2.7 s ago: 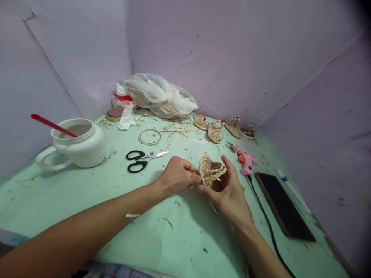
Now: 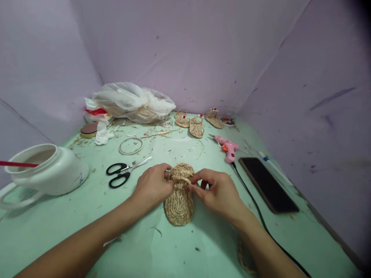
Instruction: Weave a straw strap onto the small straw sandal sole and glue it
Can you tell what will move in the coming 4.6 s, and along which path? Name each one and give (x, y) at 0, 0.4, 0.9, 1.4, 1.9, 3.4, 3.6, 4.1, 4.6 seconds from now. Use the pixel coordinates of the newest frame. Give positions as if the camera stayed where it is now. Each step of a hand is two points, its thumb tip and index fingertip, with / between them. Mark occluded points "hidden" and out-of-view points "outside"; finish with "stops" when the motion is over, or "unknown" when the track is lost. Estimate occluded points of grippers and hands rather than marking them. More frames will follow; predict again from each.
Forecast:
woven straw sandal with crossed straps: (180, 195) (179, 195) (179, 196) (178, 196) (180, 195) (184, 212) (183, 213) (185, 217) (183, 207)
left hand: (172, 182)/(174, 176) (176, 180)/(180, 169) (178, 176)/(181, 174) (176, 172)/(183, 173) (170, 180)/(176, 180) (183, 190)/(189, 193) (183, 188)/(186, 196) (184, 192)/(188, 198) (186, 175)/(191, 187)
right hand: (191, 185)/(191, 186) (190, 184)/(189, 179) (191, 179)/(185, 176) (190, 179)/(187, 177) (194, 169)/(194, 163) (191, 193)/(191, 185) (191, 193)/(191, 189) (191, 194)/(194, 192) (190, 187)/(189, 166)

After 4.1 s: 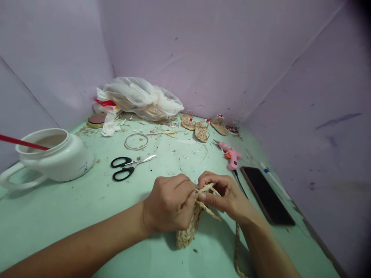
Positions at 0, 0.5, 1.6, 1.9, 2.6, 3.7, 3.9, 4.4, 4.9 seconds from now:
woven straw sandal with crossed straps: (191, 217) (188, 208) (185, 203) (185, 203) (185, 203) (183, 196) stops
left hand: (191, 192)/(194, 199) (195, 176)/(196, 189) (179, 183)/(179, 180) (182, 188)/(183, 188) (179, 187)/(182, 183) (179, 181)/(177, 165) (183, 182)/(180, 167) stops
right hand: (198, 196)/(200, 193) (197, 188)/(196, 168) (194, 182)/(196, 179) (194, 180)/(196, 179) (195, 181)/(193, 180) (198, 186)/(198, 184) (199, 187)/(200, 184) (198, 184)/(205, 178) (198, 180)/(205, 178)

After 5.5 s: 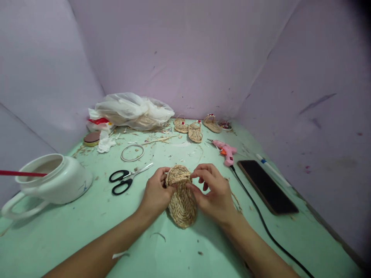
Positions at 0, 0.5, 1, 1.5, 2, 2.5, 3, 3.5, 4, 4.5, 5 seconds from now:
left hand: (176, 186)/(174, 172) (176, 186)/(173, 173) (176, 186)/(173, 173) (177, 186)/(174, 173) (176, 185)/(173, 173) (176, 185)/(175, 173) (180, 180)/(185, 171) (181, 176)/(187, 179) (183, 177)/(185, 180) (179, 175)/(181, 177) (178, 175)/(181, 177)
right hand: (193, 183)/(192, 176) (191, 180)/(190, 175) (189, 183)/(195, 183) (192, 186)/(192, 187) (193, 185)/(191, 186) (192, 183)/(189, 182) (190, 180)/(186, 178) (202, 170)/(199, 171) (197, 180)/(193, 180) (192, 184)/(190, 179) (193, 183)/(187, 181)

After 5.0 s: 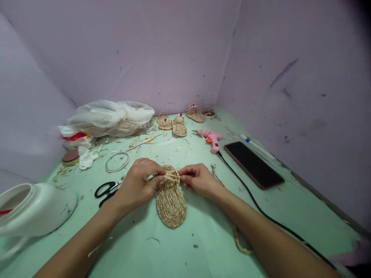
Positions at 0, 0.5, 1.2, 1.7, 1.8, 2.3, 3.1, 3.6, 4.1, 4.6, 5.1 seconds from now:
woven straw sandal with crossed straps: (170, 197) (169, 197) (168, 199) (167, 197) (168, 194) (168, 180) (169, 169) (158, 171) (156, 168) stops
loose braided straw strand: (236, 234) (236, 234) (236, 234) (236, 234) (236, 234) (236, 234) (236, 234) (236, 234) (236, 234) (260, 219) (203, 113)
left hand: (162, 175)/(164, 177) (163, 176)/(166, 178) (163, 177)/(168, 178) (159, 175)/(164, 177) (159, 174)/(163, 176) (156, 171)/(158, 167) (158, 184)/(163, 176) (166, 180)/(163, 181) (164, 179)/(161, 179) stops
right hand: (181, 179)/(174, 179) (186, 175)/(180, 173) (169, 177)/(167, 174) (173, 200)/(181, 201) (174, 196)/(179, 197) (175, 183)/(178, 184) (176, 170)/(178, 172) (188, 156)/(189, 157) (246, 145)/(249, 145) (250, 201)/(263, 203) (221, 102)/(223, 104)

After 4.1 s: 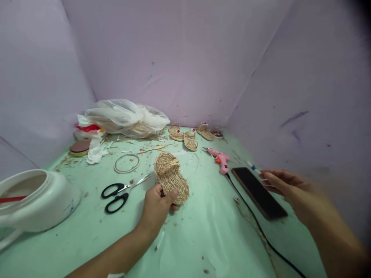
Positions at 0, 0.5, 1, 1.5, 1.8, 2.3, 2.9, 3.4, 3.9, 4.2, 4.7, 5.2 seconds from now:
pink hot glue gun: (220, 159) (220, 159) (220, 159) (218, 157) (215, 154) (223, 141) (227, 165) (220, 186) (214, 190) (215, 190) (213, 193) (210, 196)
loose braided straw strand: (260, 232) (273, 250) (223, 135) (203, 143) stops
right hand: (262, 174)/(263, 174) (261, 229)/(275, 234) (243, 130)/(244, 132) (217, 159)/(219, 157) (218, 163)/(220, 158) (230, 156)/(226, 153) (225, 175)/(217, 169) (222, 198)/(210, 196) (214, 203)/(207, 196) (214, 204)/(208, 196) (213, 207)/(208, 199) (210, 210)/(205, 202)

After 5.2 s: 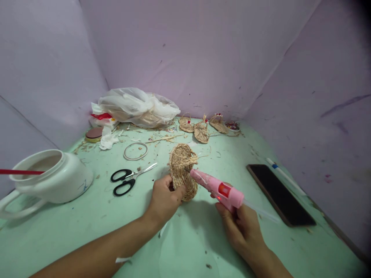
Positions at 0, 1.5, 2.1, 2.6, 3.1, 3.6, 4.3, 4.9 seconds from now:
pink hot glue gun: (220, 190) (233, 190) (223, 192) (222, 192) (220, 193) (219, 196) (220, 198) (222, 199)
right hand: (218, 205)/(213, 196) (228, 205)/(226, 208) (222, 206)/(221, 187) (222, 206)/(222, 187) (222, 207)/(220, 188) (224, 210)/(220, 189) (224, 211)/(218, 191) (224, 214)/(220, 195)

